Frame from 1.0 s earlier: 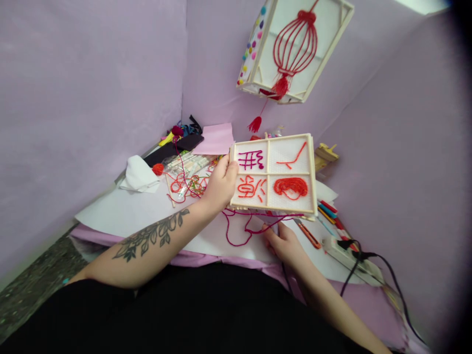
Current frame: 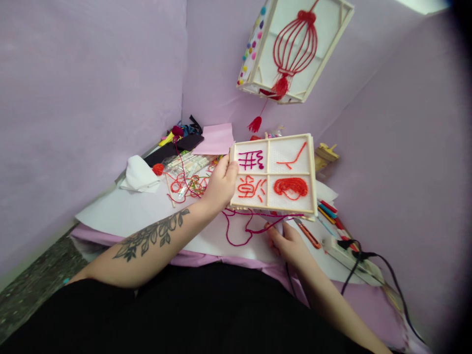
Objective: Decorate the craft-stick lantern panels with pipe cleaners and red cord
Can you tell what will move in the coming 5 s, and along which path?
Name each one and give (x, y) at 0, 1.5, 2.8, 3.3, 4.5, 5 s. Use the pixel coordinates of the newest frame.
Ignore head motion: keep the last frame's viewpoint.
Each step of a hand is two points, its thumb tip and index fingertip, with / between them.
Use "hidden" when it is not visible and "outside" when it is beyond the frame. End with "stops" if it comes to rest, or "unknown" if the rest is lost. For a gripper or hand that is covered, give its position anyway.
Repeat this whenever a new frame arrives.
craft-stick lantern with four-pane decorated panels: (272, 177) (272, 177) (262, 168) (261, 166) (260, 166) (265, 170)
lilac hot glue gun: (277, 227) (276, 227) (343, 241) (362, 227) (301, 211) (301, 214)
dark red cord: (245, 228) (245, 228) (245, 228) (245, 228) (245, 228) (254, 219)
right hand: (265, 225)/(269, 233) (263, 224)/(263, 228) (351, 250)/(338, 264) (370, 239)/(336, 234) (311, 213)/(303, 207) (255, 220)/(248, 205)

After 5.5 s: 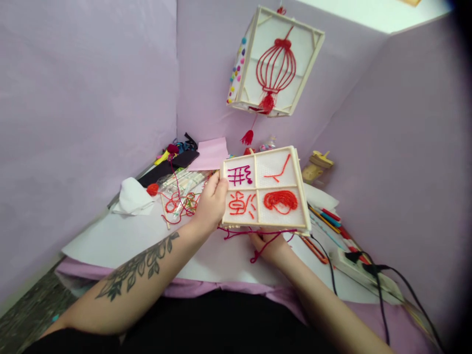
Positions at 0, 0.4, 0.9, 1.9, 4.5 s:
right hand: (249, 229)/(244, 215) (249, 228)/(243, 226) (247, 230)/(245, 234) (296, 247)/(298, 258) (232, 185)/(228, 185)

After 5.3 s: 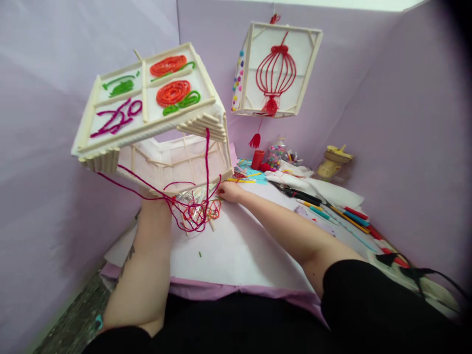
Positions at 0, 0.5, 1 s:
craft-stick lantern with four-pane decorated panels: hidden (243, 144) (268, 187)
dark red cord: hidden (227, 227) (262, 248)
right hand: (218, 196)/(219, 196) (282, 198)/(286, 204) (294, 250)/(295, 257)

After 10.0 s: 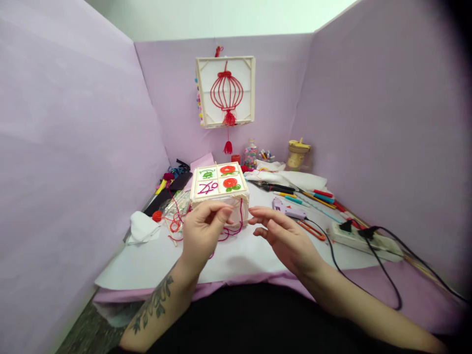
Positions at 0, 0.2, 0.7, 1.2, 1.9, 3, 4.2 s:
left hand: (234, 211)/(235, 214) (254, 229)/(254, 222) (236, 215)/(239, 223) (265, 229)/(268, 228) (237, 215)/(238, 217) (236, 209)/(235, 226) (244, 219)/(243, 223)
right hand: (267, 222)/(254, 215) (266, 223)/(256, 213) (269, 218)/(257, 212) (267, 224)/(257, 213) (285, 223)/(256, 215) (297, 207)/(264, 211) (290, 221)/(261, 219)

